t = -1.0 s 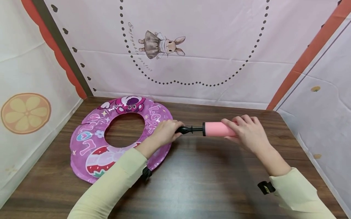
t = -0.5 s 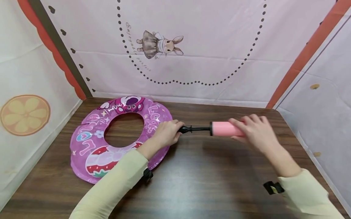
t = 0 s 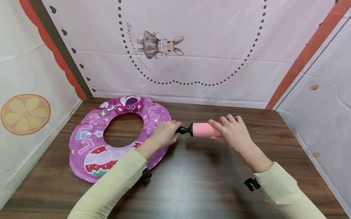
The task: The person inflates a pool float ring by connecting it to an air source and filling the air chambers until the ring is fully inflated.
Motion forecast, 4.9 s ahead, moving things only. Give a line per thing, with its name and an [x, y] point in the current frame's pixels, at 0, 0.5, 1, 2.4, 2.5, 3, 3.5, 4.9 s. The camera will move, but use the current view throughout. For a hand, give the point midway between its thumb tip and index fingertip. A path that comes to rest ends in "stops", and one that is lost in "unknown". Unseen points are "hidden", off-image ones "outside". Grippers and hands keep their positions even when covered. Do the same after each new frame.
pink hand air pump: [204, 130] [230, 129] [205, 129] [205, 129] [207, 130] [228, 130] [205, 131] [207, 127]
right hand: [210, 130] [244, 130] [211, 129] [210, 130] [214, 131] [242, 132] [209, 131] [211, 127]

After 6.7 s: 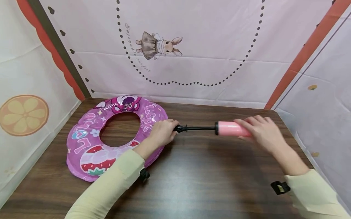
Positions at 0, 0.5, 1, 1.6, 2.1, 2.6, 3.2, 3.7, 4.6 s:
pink hand air pump: [221, 128] [202, 128] [223, 127] [203, 128] [215, 130] [210, 129] [206, 129] [220, 128] [215, 128]
right hand: [233, 130] [207, 127] [236, 127] [208, 129] [227, 131] [219, 130] [212, 129] [231, 129] [227, 128]

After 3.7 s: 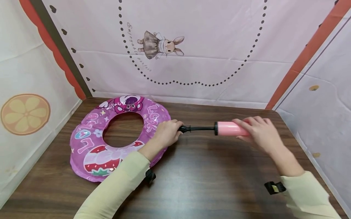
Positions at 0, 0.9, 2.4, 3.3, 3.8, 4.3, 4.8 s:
pink hand air pump: [222, 128] [217, 128] [225, 127] [213, 128] [207, 128] [202, 127] [224, 126]
right hand: [232, 129] [228, 128] [237, 128] [222, 129] [214, 128] [207, 128] [234, 127]

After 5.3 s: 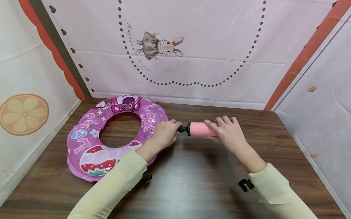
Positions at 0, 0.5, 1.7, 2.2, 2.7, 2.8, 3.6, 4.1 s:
pink hand air pump: [202, 129] [212, 129] [202, 127] [203, 127] [202, 129] [203, 128] [203, 128] [209, 126]
left hand: [178, 129] [177, 130] [179, 128] [178, 129] [177, 130] [177, 130] [170, 124] [163, 127]
right hand: [205, 130] [220, 130] [205, 127] [192, 128] [184, 130] [184, 130] [184, 129] [191, 126]

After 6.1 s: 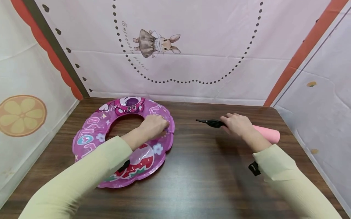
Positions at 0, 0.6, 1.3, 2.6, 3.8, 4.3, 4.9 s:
purple pool float ring: [124, 141] [133, 140] [138, 140] [144, 139] stops
pink hand air pump: [241, 129] [237, 128] [237, 129] [245, 138] stops
left hand: [163, 132] [171, 128] [176, 128] [183, 126] [185, 125] [182, 127] [180, 129]
right hand: [219, 125] [230, 123] [230, 124] [193, 123] [187, 124] [186, 125] [184, 127]

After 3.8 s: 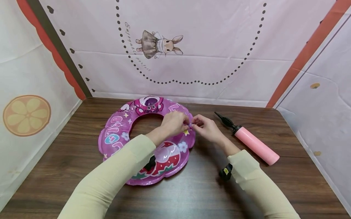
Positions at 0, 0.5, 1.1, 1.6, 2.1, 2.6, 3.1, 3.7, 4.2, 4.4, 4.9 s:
left hand: [187, 126] [184, 128] [182, 130] [181, 131] stops
right hand: [190, 125] [188, 126] [186, 128] [186, 130] [187, 131] [187, 131] [187, 133] stops

